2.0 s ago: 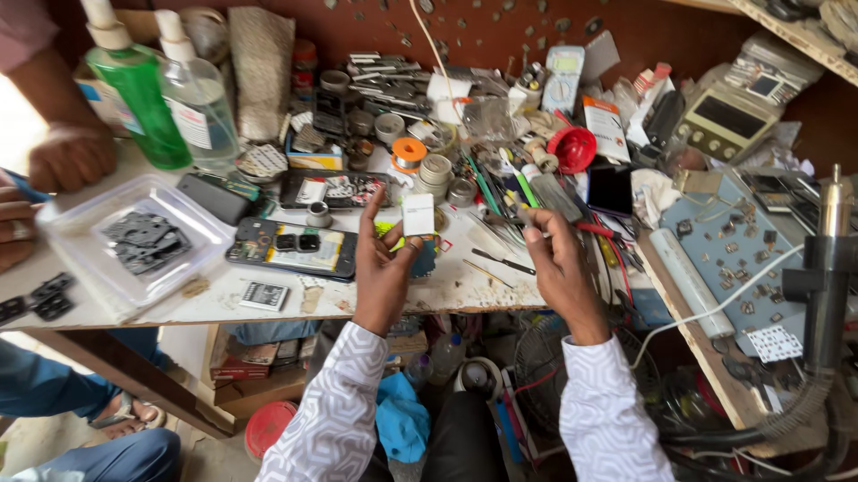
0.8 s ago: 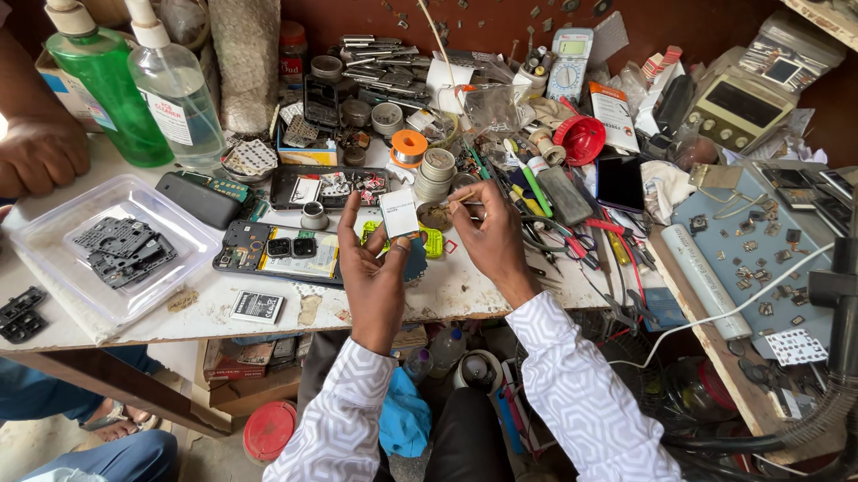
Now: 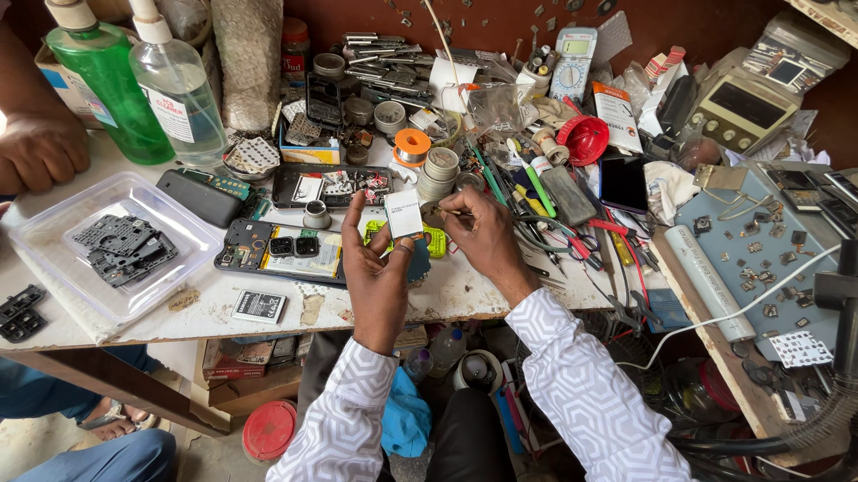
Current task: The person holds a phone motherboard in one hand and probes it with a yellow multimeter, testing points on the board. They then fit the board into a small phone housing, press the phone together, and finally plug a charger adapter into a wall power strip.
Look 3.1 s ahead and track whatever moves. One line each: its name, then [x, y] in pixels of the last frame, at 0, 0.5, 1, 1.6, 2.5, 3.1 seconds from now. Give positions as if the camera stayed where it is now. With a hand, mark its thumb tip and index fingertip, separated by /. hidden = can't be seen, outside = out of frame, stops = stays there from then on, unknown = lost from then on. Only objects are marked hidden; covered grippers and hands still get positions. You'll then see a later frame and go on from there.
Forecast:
blue phone motherboard with white display: [409, 236] [422, 183] [448, 171] [485, 188] [480, 194] [549, 199]
thin wooden stick: [453, 212] [460, 162] [504, 160] [513, 185] hidden hidden
left hand: [409, 243]/[360, 193] [427, 196]/[383, 149] [446, 174]/[405, 135] [486, 194]/[444, 155] [483, 200]/[440, 161] [551, 201]/[514, 164]
right hand: [446, 213]/[449, 205] [460, 168]/[463, 159] [500, 162]/[503, 157] [512, 189]/[514, 185] [535, 218]/[536, 202] [591, 209]/[563, 203]

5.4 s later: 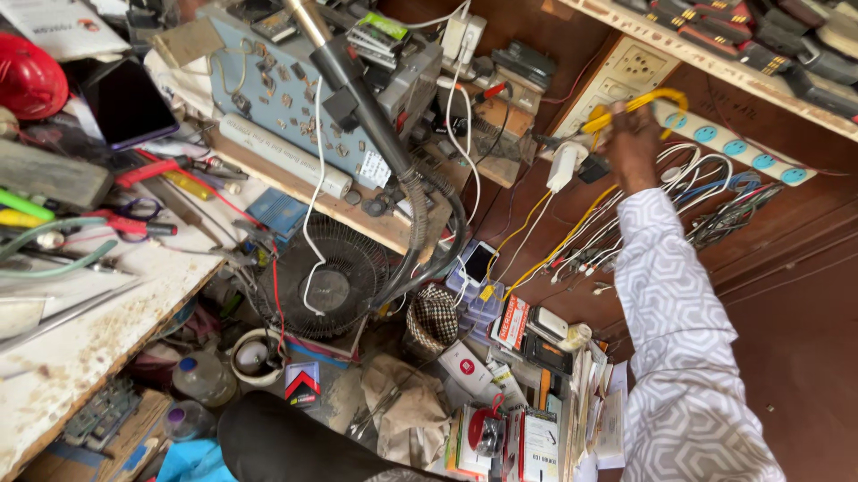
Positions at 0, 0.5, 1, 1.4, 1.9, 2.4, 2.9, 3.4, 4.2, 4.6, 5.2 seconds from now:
yellow soldering iron: [619, 112] [727, 168] [556, 300] [315, 345] [155, 438] [155, 397] [156, 391] [144, 391] [135, 397] [147, 397] [153, 402]
right hand: [611, 79]/[615, 87] [776, 164]/[753, 158] [565, 306]/[560, 281] [327, 337]/[311, 321] [121, 462]/[132, 433] [117, 419]/[129, 392] [117, 411]/[126, 385] [105, 411]/[113, 385] [94, 417]/[101, 392] [103, 418]/[114, 392] [107, 424]/[120, 396]

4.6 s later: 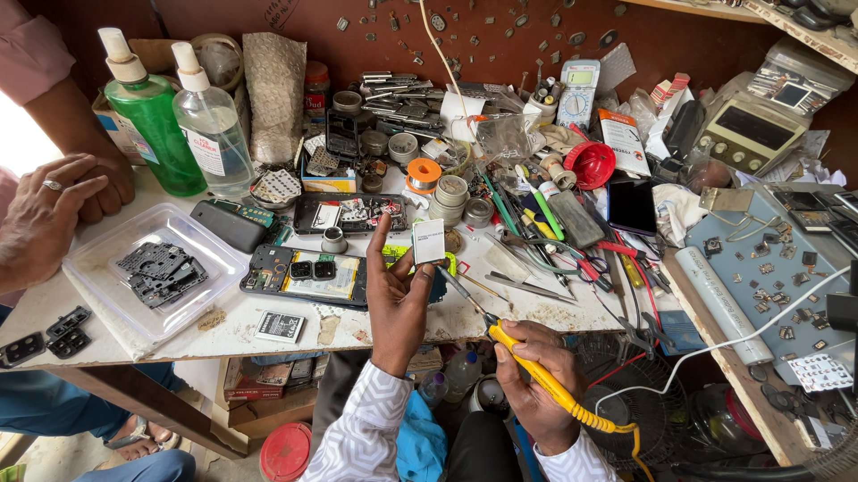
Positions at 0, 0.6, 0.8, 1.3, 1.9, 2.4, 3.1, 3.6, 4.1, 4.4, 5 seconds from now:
blue phone motherboard with white display: [430, 260] [433, 264] [434, 265] [436, 268] [435, 274] [436, 276] [435, 279] stops
yellow soldering iron: [528, 361] [532, 367] [534, 369] [539, 376] [536, 382] [537, 384] [535, 389] [540, 389] stops
left hand: [430, 269]/[385, 216] [433, 273]/[388, 220] [433, 274]/[388, 221] [436, 278]/[389, 226] [434, 283]/[387, 230] [433, 285]/[387, 233] [434, 288]/[386, 235] stops
right hand: [499, 351]/[523, 344] [501, 356]/[526, 348] [504, 356]/[529, 351] [510, 362]/[535, 357] [506, 368]/[532, 362] [506, 370]/[532, 364] [505, 374]/[530, 369] [512, 378]/[537, 371] stops

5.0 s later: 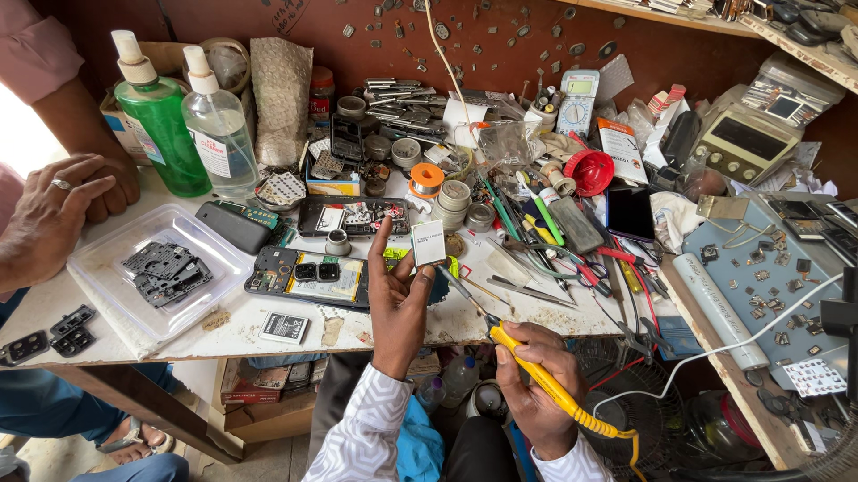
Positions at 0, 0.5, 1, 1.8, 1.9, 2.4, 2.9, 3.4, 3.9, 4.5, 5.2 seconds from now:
left hand: [432, 270]/[388, 219] [430, 272]/[386, 220] [425, 272]/[382, 221] [420, 274]/[383, 219] [419, 274]/[383, 220] [416, 274]/[384, 220] [415, 274]/[384, 220] [413, 274]/[384, 219] [413, 276]/[385, 219] [413, 279]/[384, 220] [375, 263]/[384, 223]
right hand: [501, 353]/[526, 345] [496, 355]/[518, 347] [494, 352]/[518, 346] [492, 352]/[516, 345] [491, 353]/[515, 346] [491, 352]/[513, 344] [489, 350]/[513, 345] stops

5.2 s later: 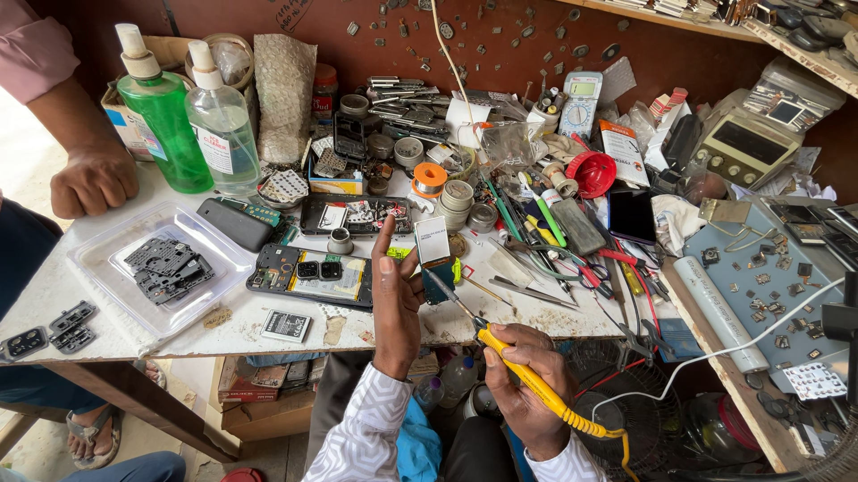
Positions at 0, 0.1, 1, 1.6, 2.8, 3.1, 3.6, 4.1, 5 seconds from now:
blue phone motherboard with white display: [436, 260] [436, 260] [467, 268] [525, 311] [474, 252] stops
yellow soldering iron: [517, 366] [518, 366] [584, 306] [621, 280] [561, 368] [558, 367] stops
left hand: [381, 260]/[389, 220] [377, 261]/[389, 220] [457, 260]/[447, 246] [516, 322]/[487, 258] [478, 282]/[475, 246] stops
right hand: [491, 356]/[514, 348] [491, 357]/[513, 349] [558, 298]/[569, 276] [566, 284]/[603, 253] [531, 351]/[551, 341] [528, 350]/[547, 341] stops

